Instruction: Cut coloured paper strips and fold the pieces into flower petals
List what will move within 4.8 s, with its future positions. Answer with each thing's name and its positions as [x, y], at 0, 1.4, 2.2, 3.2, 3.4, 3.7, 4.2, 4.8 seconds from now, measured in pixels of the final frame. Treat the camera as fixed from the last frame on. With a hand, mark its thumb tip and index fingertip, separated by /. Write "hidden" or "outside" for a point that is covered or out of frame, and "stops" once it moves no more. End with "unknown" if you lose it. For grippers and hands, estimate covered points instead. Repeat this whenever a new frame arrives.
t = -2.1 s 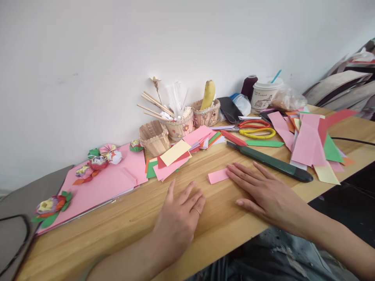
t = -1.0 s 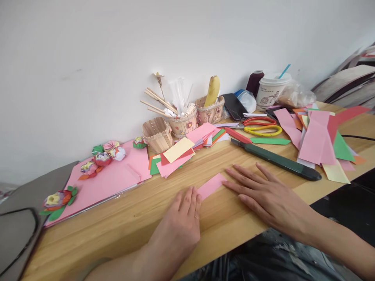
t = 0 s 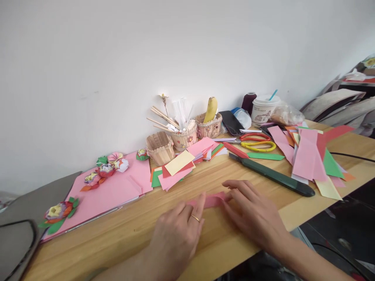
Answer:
pink paper strip: [207, 201] [216, 201] [214, 200] [217, 208] [215, 205] [231, 225] [230, 231] [228, 231]
left hand: [197, 215]/[203, 194] [204, 215]/[211, 221] [208, 221]/[213, 218] [205, 214]/[205, 213] [206, 216]/[208, 213] [206, 223]/[211, 212] [206, 214]/[208, 213] [207, 215]/[210, 211]
right hand: [227, 199]/[227, 204] [216, 215]/[216, 222] [215, 209]/[218, 215] [220, 236]/[210, 223] [219, 223]/[211, 226] [217, 197]/[218, 202] [222, 206]/[215, 209] [223, 214]/[214, 213]

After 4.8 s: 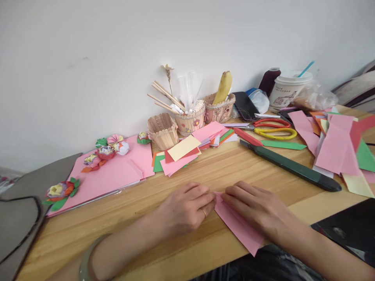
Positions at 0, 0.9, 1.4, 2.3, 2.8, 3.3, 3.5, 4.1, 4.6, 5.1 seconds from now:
pink paper strip: [237, 223] [239, 226] [239, 226] [223, 194] [222, 193] [220, 193] [220, 192] [224, 192] [227, 195] [219, 192]
right hand: [233, 206]/[221, 203] [231, 202]/[221, 200] [269, 226]/[246, 222] [228, 209]/[225, 215] [224, 204]/[224, 214] [225, 200]/[229, 210] [224, 200]/[230, 210] [234, 212]/[219, 205] [255, 227]/[228, 211] [220, 212]/[213, 206]

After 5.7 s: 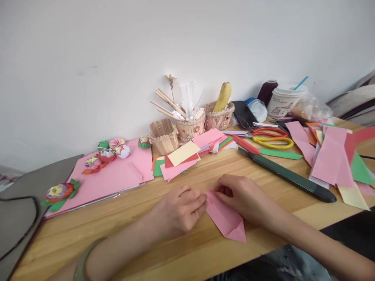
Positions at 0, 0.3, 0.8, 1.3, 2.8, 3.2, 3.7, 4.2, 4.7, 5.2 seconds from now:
pink paper strip: [226, 216] [224, 219] [223, 219] [224, 220] [225, 216] [222, 207] [220, 205] [218, 202] stops
left hand: [204, 208]/[209, 203] [205, 206]/[210, 202] [208, 206]/[210, 203] [208, 205]/[208, 203] [203, 209]/[210, 202] [208, 213]/[207, 214] [207, 212]/[210, 220] [208, 210]/[209, 217] [206, 206]/[207, 213] [204, 207]/[204, 215]
right hand: [218, 191]/[218, 197] [218, 200]/[214, 202] [219, 204]/[216, 206] [219, 204]/[218, 207] [254, 210]/[235, 205] [254, 220]/[232, 209] [239, 211]/[234, 214] [235, 202]/[238, 209] [232, 202]/[237, 209] [232, 201]/[238, 209]

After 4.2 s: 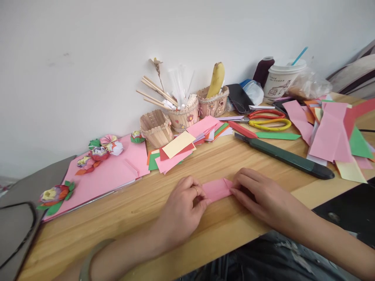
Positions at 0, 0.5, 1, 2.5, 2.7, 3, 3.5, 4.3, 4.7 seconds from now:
pink paper strip: [216, 190] [215, 189] [215, 189] [215, 190] [214, 190] [215, 192] [215, 190] [211, 202] [217, 195]
left hand: [206, 198]/[207, 204] [204, 194]/[205, 201] [203, 195]/[203, 203] [202, 203]/[209, 206] [201, 206]/[209, 200] [193, 212]/[204, 205] [194, 214]/[206, 200] [205, 200]/[208, 193] [202, 194]/[209, 199]
right hand: [232, 187]/[236, 195] [230, 188]/[235, 194] [229, 188]/[236, 194] [238, 209]/[229, 208] [238, 210]/[230, 209] [240, 209]/[229, 205] [242, 208]/[227, 200] [233, 238]/[203, 225] [232, 199]/[220, 188]

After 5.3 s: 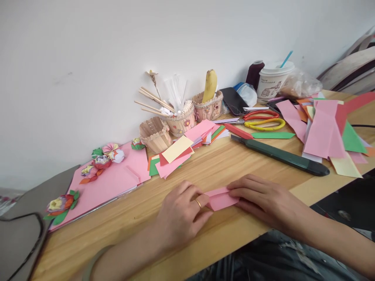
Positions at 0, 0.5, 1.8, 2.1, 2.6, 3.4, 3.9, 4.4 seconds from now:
left hand: [210, 205]/[211, 201] [211, 204]/[212, 208] [205, 198]/[205, 204] [210, 198]/[217, 194] [211, 208]/[215, 207] [207, 215]/[219, 204] stops
right hand: [237, 198]/[228, 196] [238, 195]/[235, 201] [232, 188]/[237, 195] [238, 200]/[221, 192] [234, 224]/[219, 197] [234, 228]/[219, 199] [237, 227]/[223, 200] [234, 246]/[225, 194]

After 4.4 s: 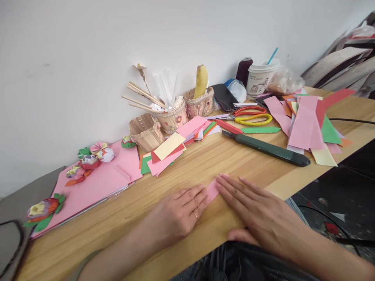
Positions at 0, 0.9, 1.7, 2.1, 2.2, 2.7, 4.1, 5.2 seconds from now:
pink paper strip: [212, 190] [212, 190] [212, 199] [211, 196] [212, 195] [220, 195] [210, 188] [129, 167]
left hand: [199, 211]/[210, 198] [199, 216]/[206, 205] [204, 201]/[206, 207] [198, 193]/[198, 196] [197, 192]/[198, 193] [206, 200]/[210, 194] [189, 188]/[194, 191] [204, 204]/[198, 201]
right hand: [224, 236]/[216, 187] [232, 230]/[219, 182] [228, 201]/[223, 206] [220, 190]/[226, 198] [221, 190]/[226, 197] [228, 187]/[234, 192] [233, 186]/[222, 190] [176, 150]/[173, 155]

